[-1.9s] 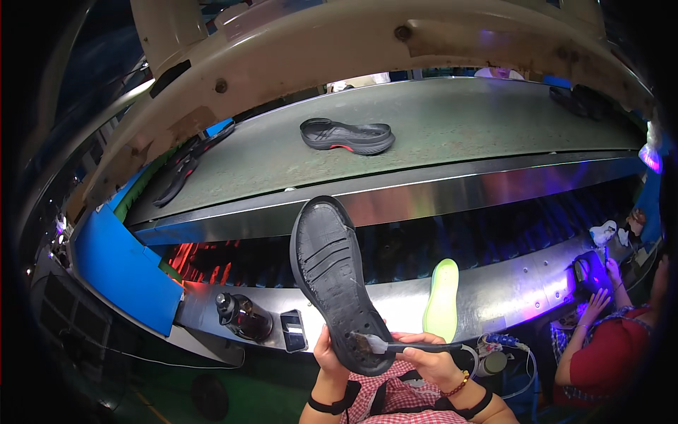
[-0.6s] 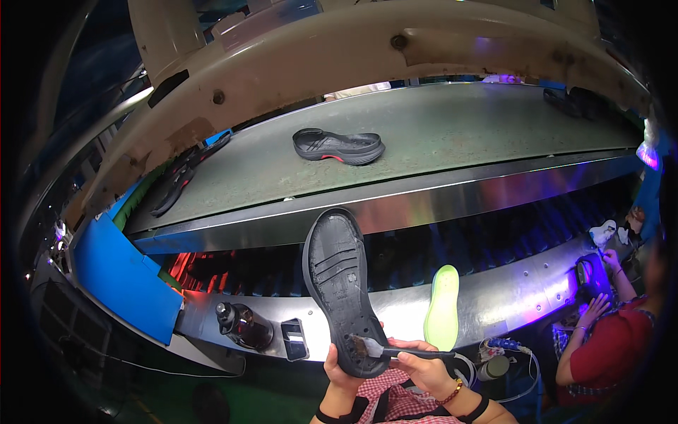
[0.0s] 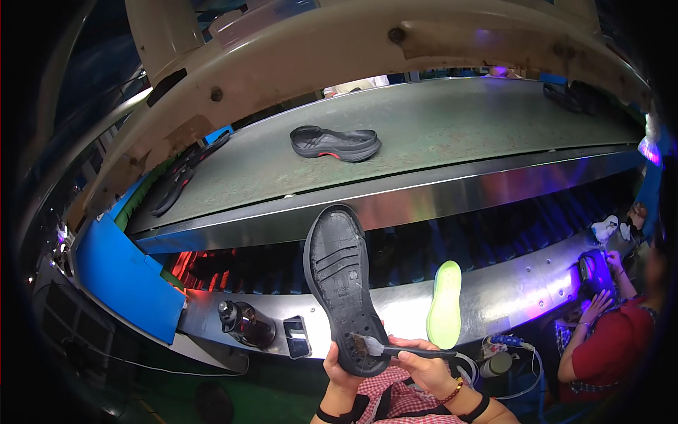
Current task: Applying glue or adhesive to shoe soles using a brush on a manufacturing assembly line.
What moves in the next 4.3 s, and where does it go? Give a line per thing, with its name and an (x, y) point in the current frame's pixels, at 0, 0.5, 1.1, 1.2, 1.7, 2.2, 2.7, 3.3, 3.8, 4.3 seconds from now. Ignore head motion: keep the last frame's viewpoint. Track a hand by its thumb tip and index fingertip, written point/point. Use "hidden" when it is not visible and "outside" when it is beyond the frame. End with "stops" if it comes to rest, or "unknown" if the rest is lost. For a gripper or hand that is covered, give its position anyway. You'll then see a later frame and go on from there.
black shoe sole with red accent: (345, 290) (347, 290) (387, 295) (393, 304) (397, 341) (391, 341) (384, 335) (379, 337) (363, 328) (377, 350)
black-handled glue brush: (405, 351) (407, 354) (417, 375) (418, 367) (426, 376) (438, 365) (424, 350) (427, 345) (403, 341) (402, 330)
right hand: (400, 355)/(395, 342) (396, 363)/(394, 350) (407, 388)/(392, 381) (409, 379)/(394, 373) (425, 385)/(407, 383) (434, 374)/(416, 373) (426, 363)/(409, 360) (426, 359)/(408, 354) (396, 351)/(390, 339) (390, 338)/(386, 329)

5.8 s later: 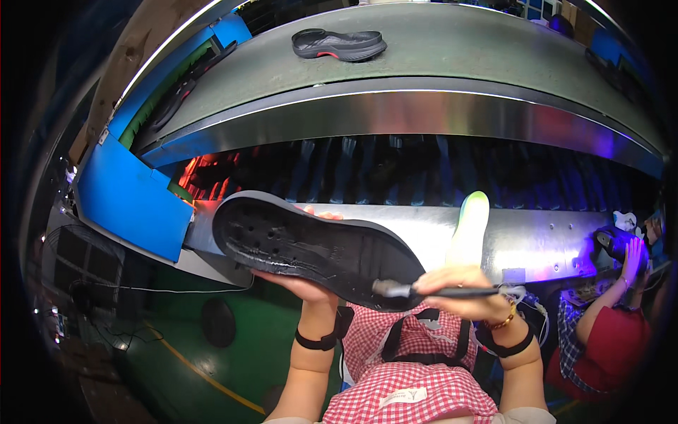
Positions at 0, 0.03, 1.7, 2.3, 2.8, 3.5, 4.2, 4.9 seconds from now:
black shoe sole with red accent: (318, 251) (318, 251) (430, 222) (419, 274) (405, 273) (398, 252) (395, 257) (383, 266)
black-handled glue brush: (436, 291) (435, 303) (430, 314) (446, 321) (471, 295) (448, 239) (418, 258) (495, 236)
left hand: (249, 267)/(288, 209) (247, 268)/(289, 209) (351, 266)/(395, 255) (382, 278)/(404, 276) (367, 280)/(391, 284) (360, 269)/(390, 266) (366, 274)/(392, 270) (338, 291)/(367, 284)
right hand: (429, 305)/(424, 293) (429, 311)/(422, 300) (423, 330)/(409, 321) (455, 326)/(427, 325) (471, 304)/(448, 299) (444, 243)/(435, 237) (409, 265)/(414, 249) (517, 244)/(509, 230)

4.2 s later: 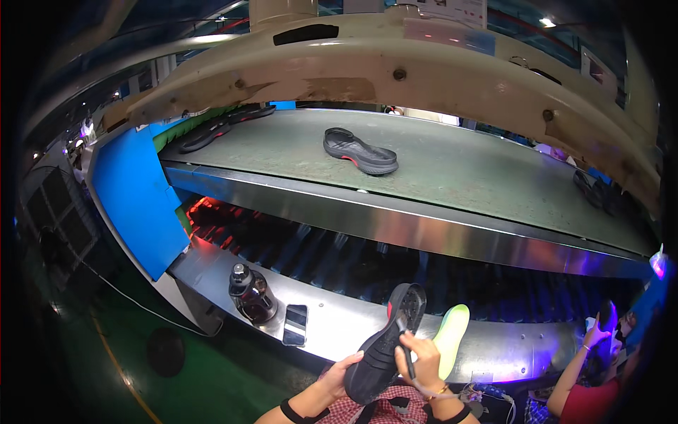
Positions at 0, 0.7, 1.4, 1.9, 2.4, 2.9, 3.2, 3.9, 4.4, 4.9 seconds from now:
black shoe sole with red accent: (386, 344) (372, 350) (238, 133) (225, 140) stops
black shoe sole with red accent: (360, 152) (360, 152) (360, 152) (351, 151) (355, 185) (338, 314) (323, 329) (383, 354) (384, 357) (379, 361)
black-handled glue brush: (406, 348) (471, 338) (475, 341) (467, 349) (468, 348) (480, 350) (477, 345) (438, 360) (426, 368) (421, 370)
left hand: (357, 354)/(380, 355) (327, 363)/(355, 363) (251, 189)/(252, 169) (386, 185)/(368, 156) (335, 184)/(329, 188) (293, 356)/(317, 330) (266, 370)/(328, 350) (372, 374)/(371, 377) (369, 357)/(382, 360) (350, 348)/(386, 348)
right hand: (397, 352)/(404, 340) (490, 344)/(485, 333) (484, 341)/(478, 334) (478, 346)/(473, 340) (482, 351)/(476, 345) (495, 351)/(490, 344) (492, 349)/(486, 342) (448, 356)/(440, 344) (421, 372)/(419, 363) (416, 375)/(415, 365)

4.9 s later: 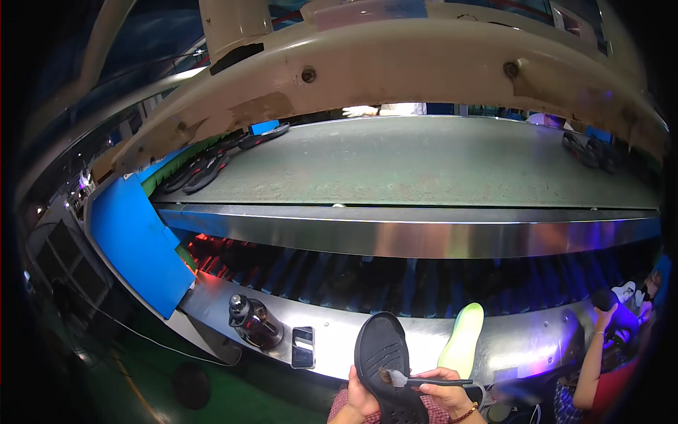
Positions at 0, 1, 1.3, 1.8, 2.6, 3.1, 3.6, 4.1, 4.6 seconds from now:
black shoe sole with red accent: (388, 373) (388, 382) (389, 380) (392, 368) (388, 365) (374, 364) (376, 362) (345, 348) (320, 343)
black-handled glue brush: (427, 381) (425, 390) (426, 387) (426, 345) (393, 359) (417, 375) (402, 375) (408, 387) (413, 404)
left hand: (350, 365)/(391, 360) (348, 369)/(394, 364) (349, 367)/(392, 361) (346, 355)/(399, 346) (347, 356)/(385, 347) (326, 354)/(376, 343) (325, 352)/(373, 339) (296, 353)/(356, 328) (271, 351)/(328, 319)
right hand: (421, 387)/(421, 376) (418, 396)/(417, 385) (418, 393)/(415, 382) (422, 347)/(419, 338) (386, 363)/(385, 353) (405, 384)/(400, 373) (393, 384)/(387, 373) (395, 397)/(389, 387) (404, 415)/(398, 408)

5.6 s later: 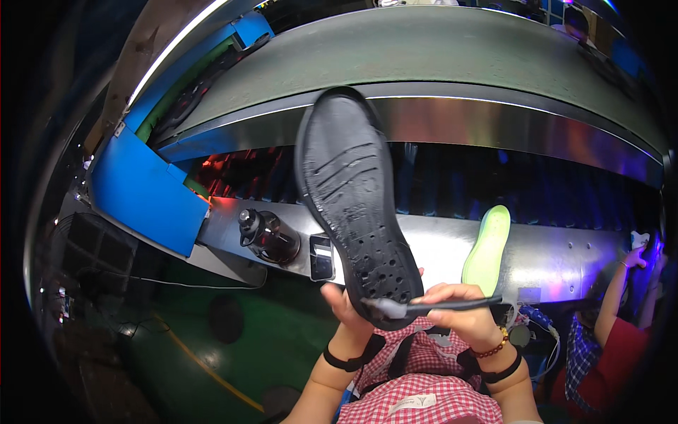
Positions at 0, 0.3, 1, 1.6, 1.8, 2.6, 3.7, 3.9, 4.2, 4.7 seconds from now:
black shoe sole with red accent: (357, 207) (418, 223) (433, 289) (418, 287) (411, 282) (392, 294) (360, 280) (352, 276) (341, 278) (339, 281)
black-handled glue brush: (434, 306) (442, 320) (457, 332) (481, 323) (470, 313) (441, 301) (427, 342) (429, 335) (438, 332) (460, 313)
left hand: (318, 283)/(381, 239) (366, 286)/(404, 258) (399, 310)/(425, 282) (355, 303)/(398, 283) (339, 300)/(383, 280) (352, 266)/(398, 254) (297, 282)/(356, 247) (287, 285)/(344, 244) (271, 293)/(338, 241) (265, 301)/(329, 238)
right hand: (429, 319)/(422, 303) (435, 337)/(423, 325) (463, 338)/(442, 337) (471, 329)/(457, 322) (468, 325)/(455, 316) (433, 310)/(429, 297) (414, 353)/(407, 344) (422, 346)/(414, 337) (430, 343)/(423, 334) (450, 331)/(442, 320)

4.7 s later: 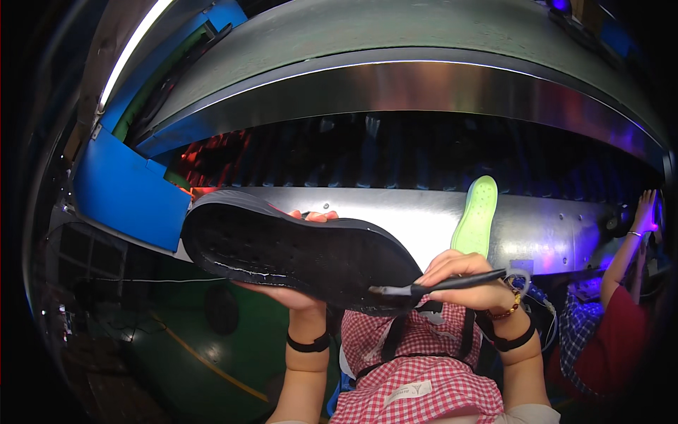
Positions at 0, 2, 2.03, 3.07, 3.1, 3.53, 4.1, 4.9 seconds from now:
black shoe sole with red accent: (302, 252) (428, 267) (428, 267) (404, 270) (404, 270) (405, 242) (402, 237) (396, 248)
black-handled glue brush: (440, 284) (456, 324) (458, 319) (493, 280) (493, 278) (456, 293) (449, 250) (411, 240)
left hand: (231, 279)/(287, 207) (388, 275)/(410, 279) (387, 275)/(409, 279) (359, 294)/(384, 284) (358, 294)/(383, 284) (356, 265)/(390, 264) (362, 261)/(394, 254) (370, 267)/(397, 260)
right hand: (430, 304)/(421, 292) (458, 328)/(437, 328) (457, 326)/(436, 325) (484, 286)/(469, 283) (487, 288)/(472, 286) (453, 302)/(434, 288) (441, 251)/(433, 244) (402, 249)/(408, 225)

